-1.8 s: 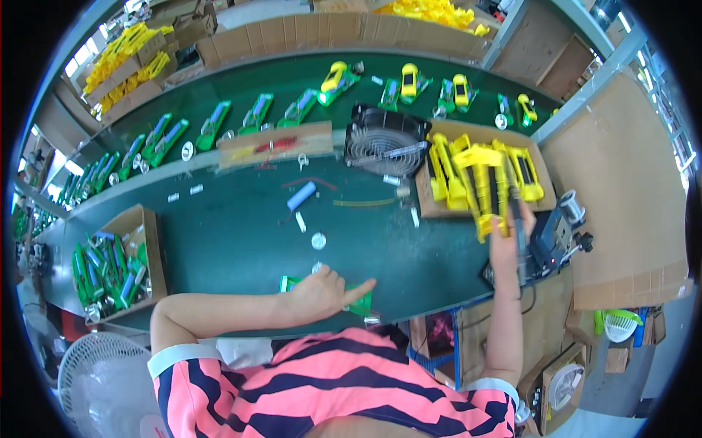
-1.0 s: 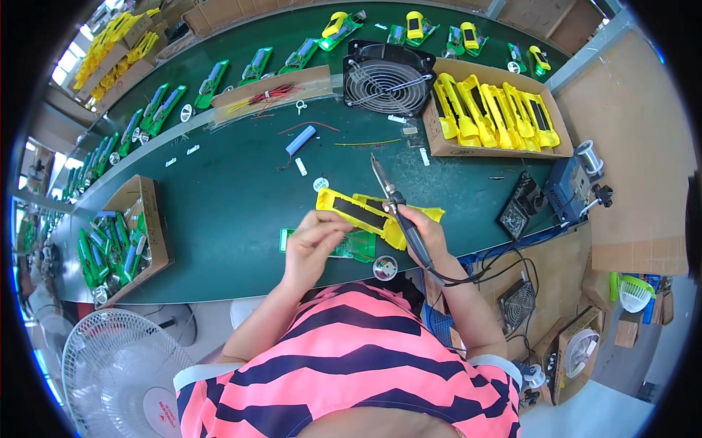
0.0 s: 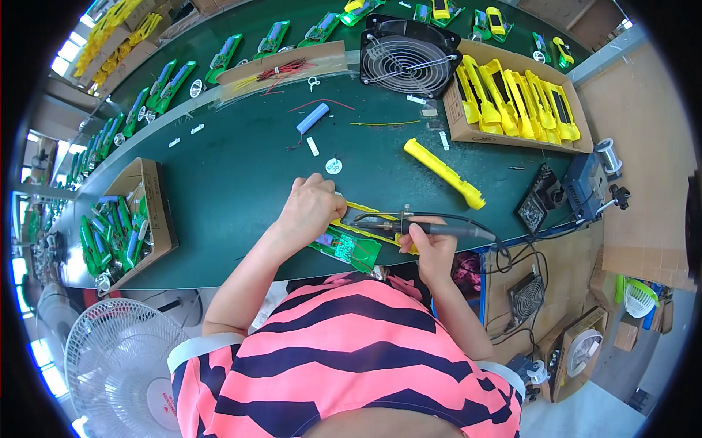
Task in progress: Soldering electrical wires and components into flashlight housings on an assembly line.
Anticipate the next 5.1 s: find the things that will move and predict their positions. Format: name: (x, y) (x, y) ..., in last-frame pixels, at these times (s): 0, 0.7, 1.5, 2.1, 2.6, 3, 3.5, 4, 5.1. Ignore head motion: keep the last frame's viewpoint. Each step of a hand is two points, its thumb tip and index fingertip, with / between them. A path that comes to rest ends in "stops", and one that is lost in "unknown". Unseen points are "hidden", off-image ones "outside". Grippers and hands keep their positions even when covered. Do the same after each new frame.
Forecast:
soldering iron: (430, 228) (418, 221) (432, 235) (436, 237) (432, 232) (460, 231) (449, 226) (452, 238) (431, 223)
yellow flashlight shell with solar panel: (371, 224) (368, 224) (374, 224) (378, 222) (371, 215) (368, 209) (368, 209) (368, 209) (367, 195)
green flashlight housing with battery: (339, 246) (339, 246) (339, 246) (339, 246) (339, 246) (339, 246) (339, 246) (339, 246) (357, 226)
left hand: (336, 213)/(336, 214) (334, 214)/(333, 214) (334, 210)/(334, 213) (339, 204)/(347, 197) (374, 237)/(378, 233) (366, 222)/(373, 218) (369, 216)/(373, 216) (370, 217)/(373, 216) (373, 232)/(374, 227)
right hand: (412, 227)/(411, 218) (402, 221)/(400, 214) (413, 254)/(416, 226) (417, 252)/(420, 226) (409, 243)/(411, 215) (441, 233)/(444, 219) (434, 229)/(436, 217) (435, 243)/(436, 230) (407, 248)/(409, 210)

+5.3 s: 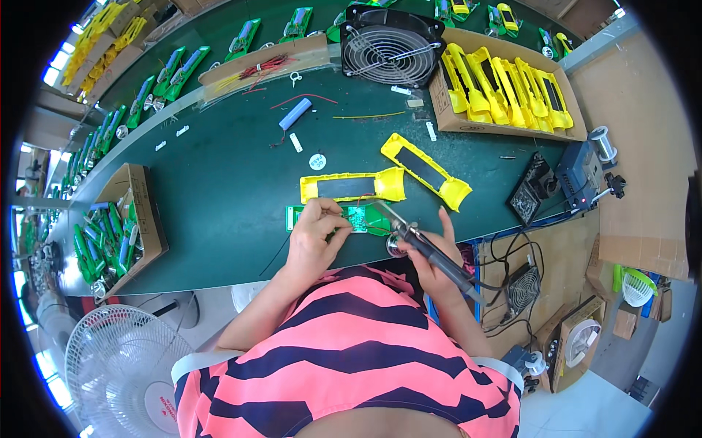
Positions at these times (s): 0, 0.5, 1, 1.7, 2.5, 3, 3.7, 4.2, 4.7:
soldering iron: (426, 246) (432, 247) (431, 245) (443, 249) (445, 247) (439, 246) (439, 240) (466, 245) (457, 217)
left hand: (346, 230)/(344, 225) (344, 228)/(342, 225) (344, 226)/(341, 225) (343, 229)/(341, 225) (294, 238)/(295, 223) (337, 244)/(347, 227) (342, 242)/(353, 225) (343, 244)/(353, 228) (300, 187)/(309, 164)
right hand: (408, 249)/(405, 238) (413, 248)/(418, 233) (409, 245)/(416, 231) (425, 248)/(430, 234) (425, 246)/(431, 233) (422, 246)/(427, 232) (416, 241)/(420, 230) (447, 242)/(452, 227) (448, 209)/(456, 191)

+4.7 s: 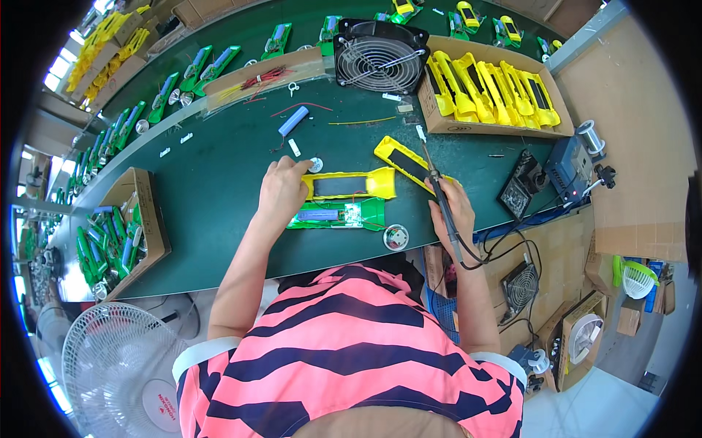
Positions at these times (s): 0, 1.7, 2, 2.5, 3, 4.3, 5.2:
soldering iron: (442, 204) (449, 198) (446, 197) (406, 221) (394, 202) (413, 211) (423, 208)
yellow flashlight shell with solar panel: (344, 186) (330, 14) (330, 14) (330, 14) (330, 14) (330, 14) hidden
yellow flashlight shell with solar panel: (411, 166) (418, 158) (411, 160) (348, 209) (344, 206) (353, 208) (341, 200)
green flashlight housing with battery: (329, 30) (357, 83) (319, 226) (323, 231) stops
left hand: (301, 181)/(308, 161) (320, 81)/(367, 40) (339, 246)/(363, 228) (311, 199)/(312, 197) (307, 200)/(307, 201) (315, 198)/(317, 194) (346, 206)/(347, 203)
right hand: (434, 198)/(440, 179) (440, 194)/(442, 175) (436, 197)/(441, 181) (387, 224)/(389, 209) (375, 203)/(375, 197) (391, 227)/(393, 200) (398, 210)/(401, 195)

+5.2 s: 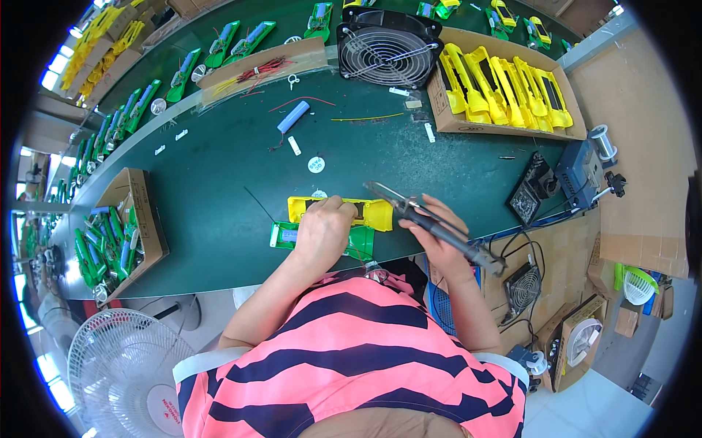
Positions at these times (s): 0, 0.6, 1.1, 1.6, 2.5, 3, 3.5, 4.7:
soldering iron: (433, 227) (435, 220) (442, 234) (393, 231) (417, 243) (424, 247) (421, 244) (433, 249)
green flashlight housing with battery: (322, 239) (322, 239) (322, 239) (322, 239) (332, 227) stops
left hand: (348, 218)/(349, 215) (349, 217)/(351, 215) (350, 217)/(351, 217) (352, 218)/(353, 218) (334, 239)/(336, 232) (334, 237)/(331, 233) (333, 235)/(331, 233) (303, 236)/(310, 218)
right hand: (406, 227)/(410, 211) (416, 224)/(418, 213) (421, 238)/(423, 222) (372, 265)/(385, 213) (393, 251)/(396, 231) (407, 248)/(412, 235) (404, 245)/(408, 231) (412, 250)/(416, 236)

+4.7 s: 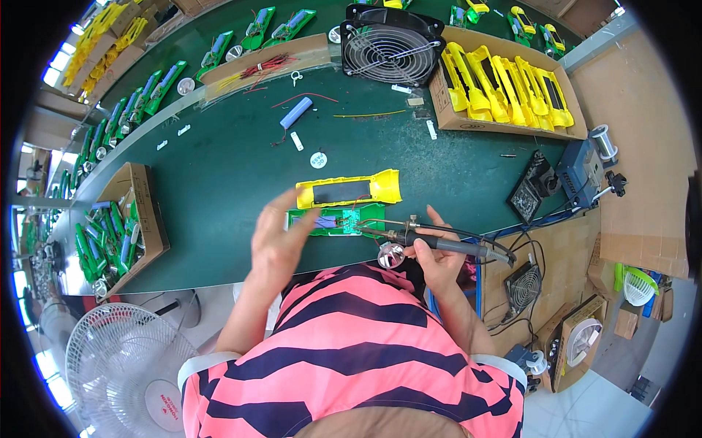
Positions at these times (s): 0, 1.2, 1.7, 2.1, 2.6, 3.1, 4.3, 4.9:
soldering iron: (434, 242) (430, 233) (435, 237) (462, 241) (584, 172) (539, 52) (570, 178) (420, 222)
yellow flashlight shell with solar panel: (347, 191) (347, 191) (347, 191) (343, 192) (344, 168) outside outside outside
green flashlight housing with battery: (336, 220) (336, 220) (336, 220) (336, 220) (362, 194) outside outside outside
green flashlight housing with battery: (259, 27) (259, 27) (259, 27) (259, 27) (259, 27) hidden (252, 150) (311, 235)
yellow flashlight shell with solar panel: hidden hidden hidden hidden hidden hidden (517, 131) (368, 191)
yellow flashlight shell with solar panel: hidden hidden hidden hidden hidden hidden (474, 116) (395, 187)
yellow flashlight shell with solar panel: hidden hidden hidden hidden hidden hidden (488, 79) (433, 137)
left hand: (305, 229)/(312, 211) (333, 242)/(341, 230) (335, 245)/(343, 233) (295, 186)/(303, 170) (310, 210)/(291, 186) outside (232, 124)/(205, 114) (346, 248)/(349, 230)
right hand: (414, 243)/(418, 229) (413, 234)/(415, 220) (420, 239)/(421, 225) (446, 235)/(449, 220) (571, 163)/(577, 150) (513, 63)/(545, 43) (516, 178)/(538, 137) (422, 226)/(419, 211)

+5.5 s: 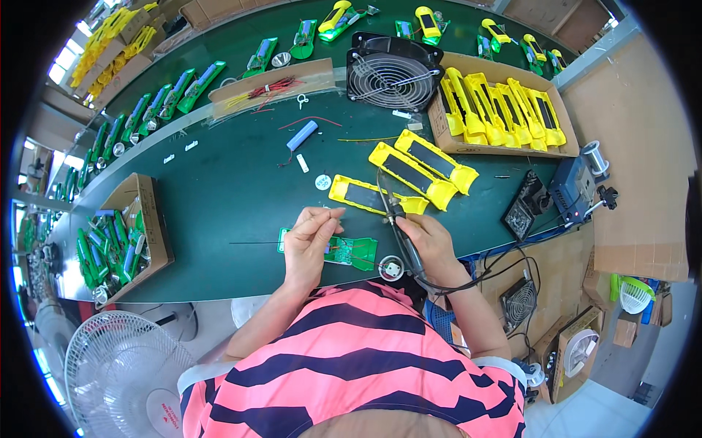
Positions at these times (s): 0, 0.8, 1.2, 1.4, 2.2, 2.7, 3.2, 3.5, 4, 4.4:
soldering iron: (400, 230) (403, 225) (400, 224) (404, 225) (422, 244) (424, 241) (416, 239) (422, 241) (432, 229) (431, 234)
yellow flashlight shell with solar panel: (373, 197) (354, 227) (354, 226) (356, 228) (362, 231) (365, 230) (354, 226) (345, 220) stops
left hand: (334, 225)/(341, 219) (316, 223)/(318, 223) (316, 222)/(317, 223) (316, 223)/(319, 225) (318, 225)/(321, 225) (335, 230)/(332, 224) (350, 256)/(358, 242) (350, 231)/(353, 228) stops
right hand: (406, 239)/(402, 220) (385, 225)/(383, 219) (381, 224)/(381, 218) (389, 227)/(389, 218) (400, 255)/(411, 228) (402, 253)/(412, 228) (392, 248)/(399, 219) (400, 246)/(407, 224) (411, 234)/(413, 221) (409, 238)/(409, 226)

